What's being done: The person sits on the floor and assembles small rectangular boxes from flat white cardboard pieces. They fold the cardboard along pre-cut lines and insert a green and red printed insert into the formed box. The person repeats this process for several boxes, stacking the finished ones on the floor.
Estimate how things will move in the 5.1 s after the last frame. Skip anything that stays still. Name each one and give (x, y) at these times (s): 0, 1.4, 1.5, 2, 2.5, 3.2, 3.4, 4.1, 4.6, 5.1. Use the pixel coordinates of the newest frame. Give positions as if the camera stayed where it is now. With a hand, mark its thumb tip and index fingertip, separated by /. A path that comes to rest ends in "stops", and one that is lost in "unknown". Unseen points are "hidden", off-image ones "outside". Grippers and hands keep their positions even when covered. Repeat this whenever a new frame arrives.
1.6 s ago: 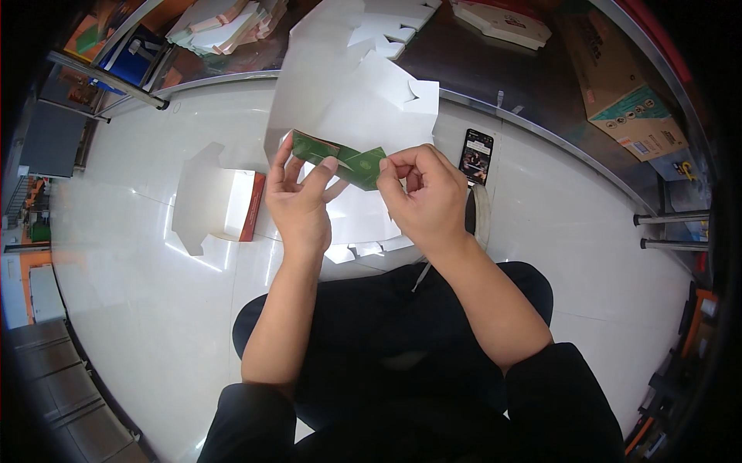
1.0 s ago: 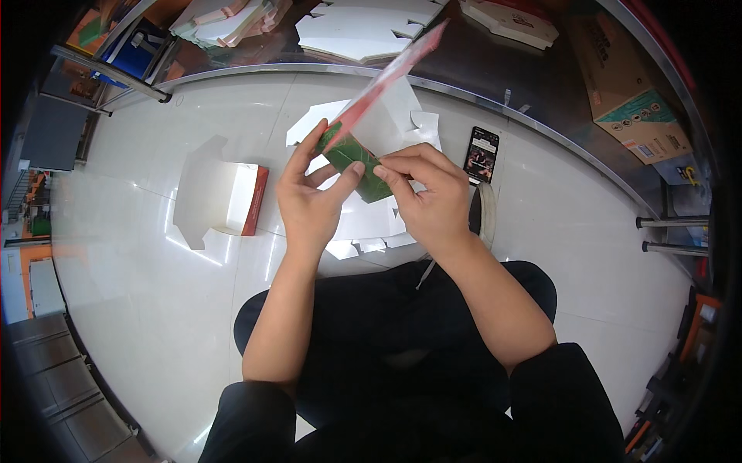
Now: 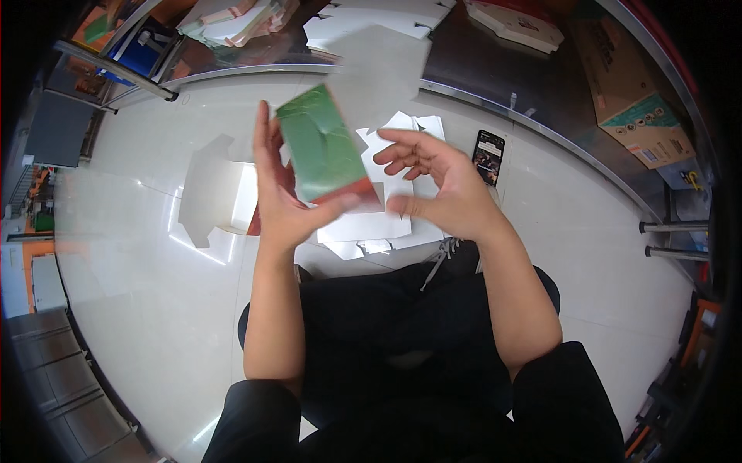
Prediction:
red and green cardboard box: (336, 145) (400, 172) (401, 173) (389, 176) (378, 177) (550, 173) (457, 158) (407, 126) (331, 115) (192, 189)
left hand: (358, 194)/(264, 106) (377, 180)/(362, 138) (384, 183)/(363, 139) (376, 189)/(353, 137) (371, 187)/(348, 138) (344, 176)/(314, 119) (328, 168)/(295, 117) (372, 190)/(358, 124) (228, 145)/(247, 137) (194, 214)/(204, 214)
right hand: (383, 193)/(382, 163) (430, 136)/(433, 129) (419, 138)/(421, 136) (414, 144)/(426, 128) (403, 156)/(416, 134) (368, 212)/(385, 191) (370, 217)/(384, 207) (383, 193)/(389, 175) (391, 210)/(394, 166) (390, 197)/(389, 135)

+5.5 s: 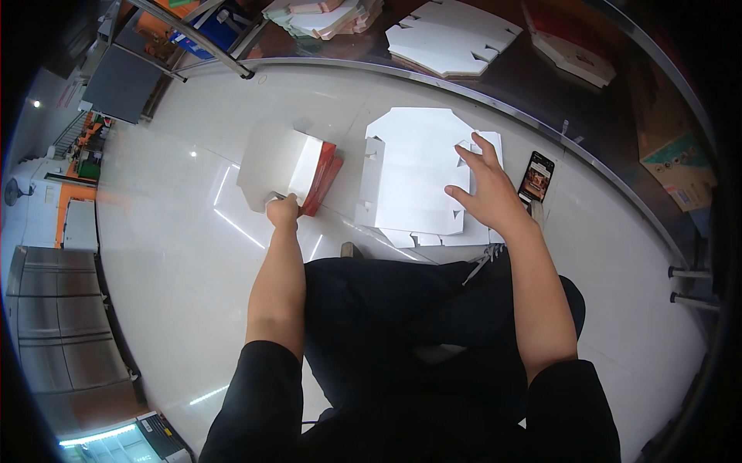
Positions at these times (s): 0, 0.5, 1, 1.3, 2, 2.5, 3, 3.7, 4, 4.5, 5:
red and green cardboard box: (290, 169) (270, 172) stops
red and green cardboard box: (417, 171) (411, 170) (399, 160) (391, 143) (413, 119) (405, 139) (436, 139) (432, 138) (427, 145) (394, 137) (392, 131)
left hand: (294, 194)/(291, 201) (318, 164)/(313, 168) (363, 149)/(340, 144) (314, 129)/(321, 144) (318, 131)/(348, 129) (417, 179)/(402, 139) (431, 185)/(403, 129) (411, 183)/(393, 137) (412, 181)/(392, 135) (390, 163)/(359, 123) (394, 164)/(357, 124)
right hand: (451, 191)/(459, 150) (454, 191)/(469, 185) (457, 154)/(456, 144) (490, 141)/(486, 130) (527, 128)/(521, 123) (483, 137)/(491, 122) (451, 159)/(457, 156) (455, 158)/(469, 149) (436, 171)/(446, 165) (419, 203)/(421, 155) (435, 177)/(440, 172)

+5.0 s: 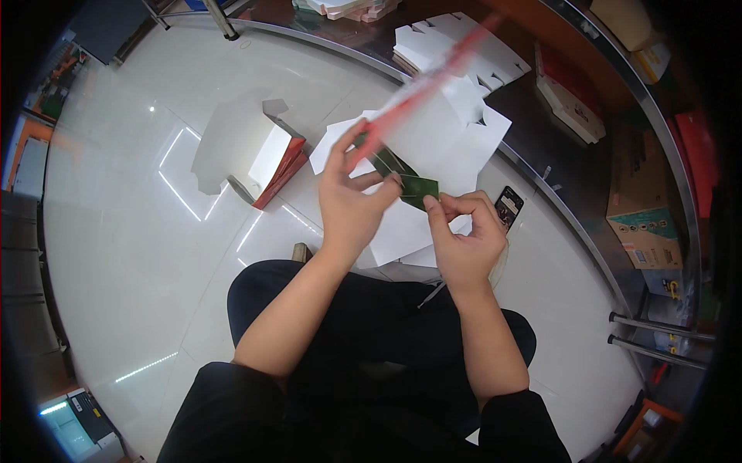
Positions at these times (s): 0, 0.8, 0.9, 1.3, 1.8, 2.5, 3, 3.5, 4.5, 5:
red and green cardboard box: (423, 150) (403, 169) (396, 164) (432, 169) (432, 191) (428, 168) (426, 203) (418, 192) (429, 172) (439, 119)
left hand: (395, 178)/(365, 123) (376, 160)/(350, 118) (338, 133)/(345, 123) (430, 221)/(411, 139) (411, 224)/(420, 154) (424, 210)/(411, 151) (413, 219)/(407, 169) (409, 209)/(400, 155) (401, 186)/(399, 128) (438, 209)/(425, 136)
right hand: (434, 203)/(442, 199) (424, 250)/(434, 183) (422, 251)/(425, 203) (472, 182)/(456, 158) (468, 190)/(467, 179) (487, 179)/(476, 176) (469, 188)/(471, 176) (417, 205)/(424, 198) (420, 213)/(431, 210) (455, 195)/(453, 175)

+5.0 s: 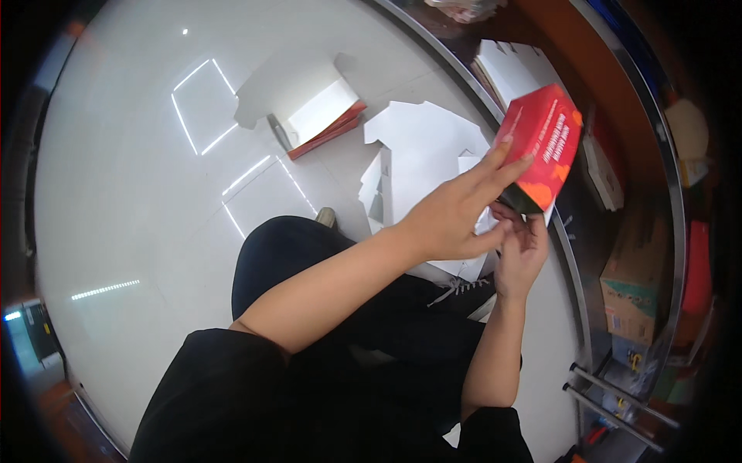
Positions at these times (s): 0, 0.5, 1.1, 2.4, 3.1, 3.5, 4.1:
red and green cardboard box: (539, 150) (359, 88) (296, 93) stops
red and green cardboard box: (423, 156) (423, 156) (423, 156) (528, 227) (532, 230) (518, 225) (494, 160)
left hand: (504, 225)/(525, 160) (493, 208)/(491, 128) (474, 146)/(441, 67) (477, 227)/(479, 199) (480, 241)/(503, 190) (483, 235)/(502, 179) (465, 165)/(431, 118)
right hand: (512, 216)/(512, 198) (422, 137)/(432, 133) (358, 116)/(350, 86) (533, 228)/(534, 222) (546, 229)/(548, 219) (509, 226)/(510, 224) (474, 245)/(490, 228)

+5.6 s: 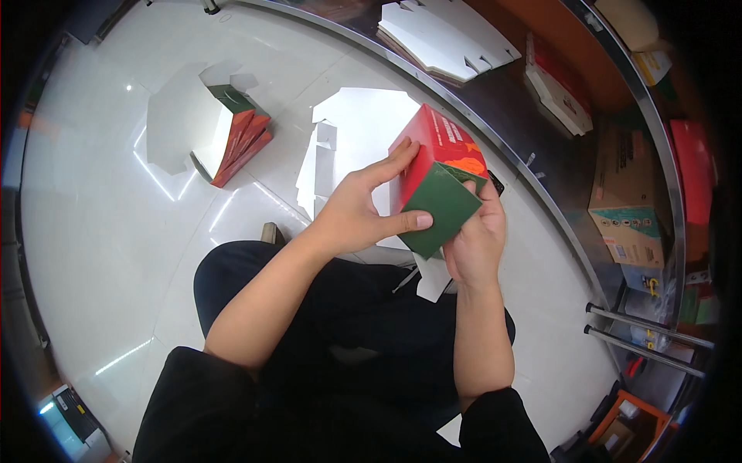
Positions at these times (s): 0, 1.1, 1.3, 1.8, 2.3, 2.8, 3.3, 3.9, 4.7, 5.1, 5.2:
red and green cardboard box: (441, 179) (423, 204) (423, 200) (414, 193) (412, 181) (401, 154) (432, 143) (290, 100) (209, 113) (202, 122) (200, 109)
left hand: (425, 223)/(418, 144) (410, 217)/(414, 153) (410, 220)/(410, 159) (406, 206)/(406, 142) (394, 182)/(380, 116) (378, 156)/(353, 104) (413, 200)/(424, 144) (264, 194)/(200, 168) (215, 135)/(178, 112) (252, 117)/(222, 94) (270, 109)/(248, 87)
right hand: (468, 181)/(456, 164) (470, 181)/(466, 173) (471, 182)/(468, 172) (428, 194)/(438, 193) (392, 221)/(406, 213) (401, 211)/(410, 214) (416, 203)/(424, 196) (331, 169)/(338, 139) (247, 91)/(237, 90) (241, 107)/(205, 91) (259, 94)/(242, 64)

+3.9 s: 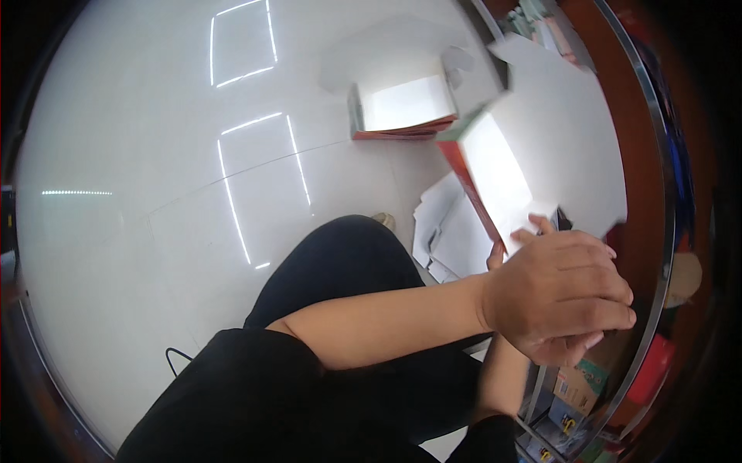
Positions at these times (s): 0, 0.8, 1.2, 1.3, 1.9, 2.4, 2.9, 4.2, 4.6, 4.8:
red and green cardboard box: (522, 168) (409, 72) (397, 72) (409, 61) stops
red and green cardboard box: (458, 231) (458, 231) (458, 231) (458, 231) (520, 205) (538, 270) (557, 297) (551, 293) (563, 302) (561, 305)
flat white cardboard blank: hidden hidden hidden hidden hidden (546, 239) (538, 224) (540, 242) stops
left hand: (592, 314)/(621, 307) (589, 240)/(601, 204) (588, 237)/(593, 203) (587, 235)/(589, 204) (553, 261)/(550, 240) (525, 301)/(535, 235) (506, 243)/(507, 186) (536, 281)/(545, 256) (528, 302)/(568, 264) (523, 305)/(568, 267)
right hand: (496, 235)/(519, 222) (463, 96)/(459, 87) (445, 102)/(439, 57) (470, 110)/(486, 76) (522, 241)/(510, 241) (540, 284)/(527, 279) (571, 312)/(563, 303) (542, 291)/(542, 287) (564, 306)/(560, 296) (561, 308)/(566, 301)

